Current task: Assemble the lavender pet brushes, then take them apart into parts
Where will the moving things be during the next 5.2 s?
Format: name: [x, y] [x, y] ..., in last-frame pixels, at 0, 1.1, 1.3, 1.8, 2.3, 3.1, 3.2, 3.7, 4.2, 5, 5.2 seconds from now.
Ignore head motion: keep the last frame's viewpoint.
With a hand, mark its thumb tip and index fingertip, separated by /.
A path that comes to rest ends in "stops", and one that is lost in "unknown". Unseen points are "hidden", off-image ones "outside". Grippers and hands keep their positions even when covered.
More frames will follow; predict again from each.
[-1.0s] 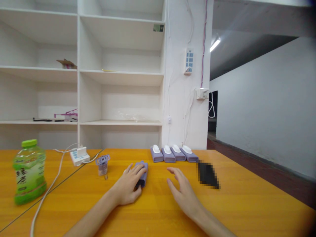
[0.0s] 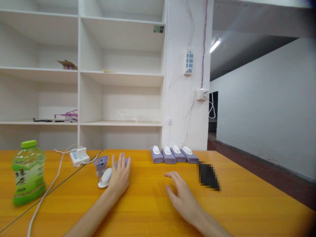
hollow lavender brush shell: [123, 165] [106, 162] [111, 166] stops
white oval brush head: [105, 178] [87, 183] stops
lavender end cap with spring: [101, 167] [96, 163] [96, 163] [96, 163] [96, 163] [94, 163] [94, 163] [97, 163] stops
lavender slotted plate: [102, 161] [96, 159] [96, 159] [96, 159] [96, 159] [95, 159] [93, 160] [80, 175] stops
lavender pet brush with white head: [157, 155] [154, 150] [149, 153] [159, 183] [161, 184] [165, 179] [165, 179] [165, 181] [166, 184] [170, 182] [169, 182]
clear plastic roller cover: hidden hidden hidden [146, 187] [147, 188] [121, 173] [118, 171] [105, 164] stops
white roller in lavender holder: hidden hidden hidden hidden hidden [152, 180] [152, 180] [152, 184] [153, 186] stops
left hand: [125, 175]/[132, 159] [119, 171]/[127, 163] [132, 177]/[142, 165] [154, 200]/[155, 177] [155, 203]/[157, 178] [118, 162]/[116, 156] [117, 162]/[114, 158] [153, 195]/[155, 176] [151, 198]/[157, 182] [155, 200]/[158, 178] [156, 200]/[158, 179]
right hand: [170, 186]/[164, 177] [152, 157]/[153, 148] [154, 165]/[151, 151] [163, 197]/[161, 170] [162, 203]/[161, 170] [166, 193]/[166, 167] [165, 193]/[166, 167] [166, 198]/[165, 168] [167, 201]/[165, 168] [159, 201]/[156, 172] [159, 200]/[156, 174]

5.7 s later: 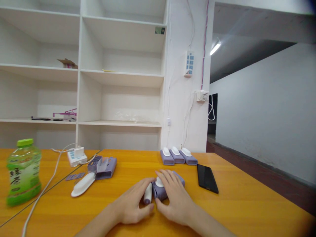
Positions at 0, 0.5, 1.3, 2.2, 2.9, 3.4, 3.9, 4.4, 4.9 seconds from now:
lavender pet brush with white head: [168, 185] [162, 184] [161, 184] [153, 187] [156, 186] [155, 186] [154, 185] [154, 189] [159, 192]
white roller in lavender holder: [148, 193] [137, 188] [103, 161] [102, 165] stops
lavender end cap: hidden hidden hidden [169, 184] [173, 185] [173, 184] [172, 182] [173, 186] [175, 184]
left hand: [149, 208]/[157, 180] [136, 197]/[144, 180] [107, 160]/[107, 152] [149, 201]/[147, 170] [151, 202]/[152, 172] [152, 204]/[152, 174] [152, 203]/[151, 177] [152, 209]/[151, 178] [144, 205]/[154, 186]
right hand: [159, 201]/[156, 174] [166, 197]/[166, 168] [166, 196]/[166, 168] [163, 187]/[165, 168] unknown

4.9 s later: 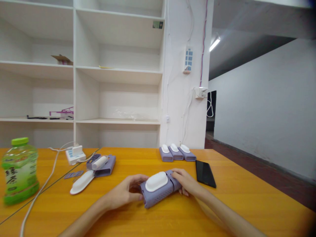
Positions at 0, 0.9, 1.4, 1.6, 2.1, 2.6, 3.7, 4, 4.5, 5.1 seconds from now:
lavender pet brush with white head: [158, 188] [164, 184] [163, 182] [161, 185] [160, 187] [162, 186] [159, 185] [156, 183] stops
left hand: [143, 201]/[152, 183] [150, 190]/[150, 190] [154, 188]/[153, 185] [152, 179]/[153, 183] [151, 181]/[149, 191] [156, 204]/[152, 171] [153, 201]/[146, 183] [151, 200]/[144, 182] [148, 199]/[141, 188] [150, 195]/[151, 190]
right hand: [171, 174]/[169, 176] [177, 168]/[174, 174] [168, 186]/[165, 167] [163, 204]/[161, 169] [161, 204]/[159, 173] [170, 202]/[166, 167] [169, 204]/[167, 176] [172, 201]/[169, 175] [171, 196]/[168, 178] [168, 199]/[166, 178]

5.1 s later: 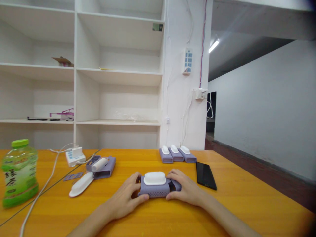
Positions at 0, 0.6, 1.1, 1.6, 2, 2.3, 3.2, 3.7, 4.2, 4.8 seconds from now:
lavender pet brush with white head: [155, 185] [158, 179] [157, 185] [152, 181] [151, 178] [150, 179] [133, 171] stops
lavender end cap: [176, 185] [179, 178] [177, 184] [179, 178] [178, 179] [176, 184] [179, 183] [179, 183] [178, 183] [169, 186]
lavender slotted plate: hidden hidden hidden hidden hidden hidden [152, 188] [152, 188] [153, 190] [127, 189]
thin metal coil spring: hidden hidden hidden [169, 180] [168, 179] [166, 180] [164, 180] [164, 180] [162, 180] [158, 188]
left hand: [149, 197]/[150, 192] [147, 195]/[151, 180] [150, 203]/[148, 200] [144, 192]/[147, 189] [143, 193]/[144, 189] [147, 194]/[145, 191] [128, 180]/[129, 170] [125, 187]/[120, 186] [153, 200]/[157, 186] [158, 201]/[157, 185]
right hand: [167, 202]/[165, 180] [171, 184]/[168, 178] [171, 203]/[167, 182] [172, 183]/[170, 182] [172, 182]/[170, 182] [171, 187]/[168, 185] [172, 185]/[173, 184] [173, 184]/[172, 183] [172, 183]/[171, 183] [160, 194]/[160, 176]

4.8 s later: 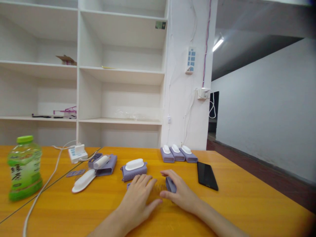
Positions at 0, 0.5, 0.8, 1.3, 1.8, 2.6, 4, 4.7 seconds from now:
lavender pet brush with white head: [134, 170] [134, 170] [134, 170] [134, 170] [134, 170] [134, 170] [165, 192] [169, 201]
lavender end cap: [171, 185] [161, 201] [162, 201] [162, 199] [167, 185] [142, 189] [120, 176] [120, 176]
lavender slotted plate: [129, 186] [110, 178] stops
thin metal coil spring: [159, 187] [147, 193] [140, 197] [126, 204] [122, 188] [109, 183] stops
left hand: [159, 199]/[159, 184] [156, 199]/[161, 202] [158, 199]/[161, 205] [156, 198]/[159, 207] [152, 188]/[153, 189] [145, 198]/[151, 183] [160, 212]/[158, 174] [168, 229]/[161, 178]
right hand: [162, 193]/[161, 175] [150, 224]/[149, 181] [151, 229]/[148, 183] [151, 230]/[148, 186] [159, 194]/[162, 177] [157, 195]/[158, 170] [173, 209]/[172, 170] [169, 218]/[168, 172]

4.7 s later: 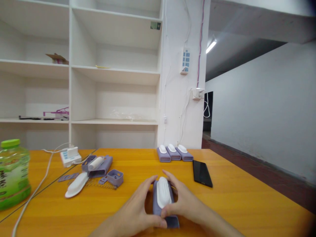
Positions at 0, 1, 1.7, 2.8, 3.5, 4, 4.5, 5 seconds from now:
lavender pet brush with white head: [164, 201] [160, 202] [159, 204] [158, 194] [160, 206] [156, 213] [153, 216] [153, 215]
left hand: [164, 228]/[157, 178] [162, 217]/[158, 177] [161, 213]/[157, 177] [152, 179]/[164, 190] [164, 227]/[157, 178] [154, 235]/[155, 177] [152, 234]/[158, 181] outside/[151, 177]
right hand: [165, 217]/[164, 172] [163, 211]/[161, 175] [160, 210]/[158, 178] [158, 214]/[157, 184] [171, 234]/[163, 178] [162, 235]/[157, 180] outside/[149, 188] [151, 236]/[156, 177]

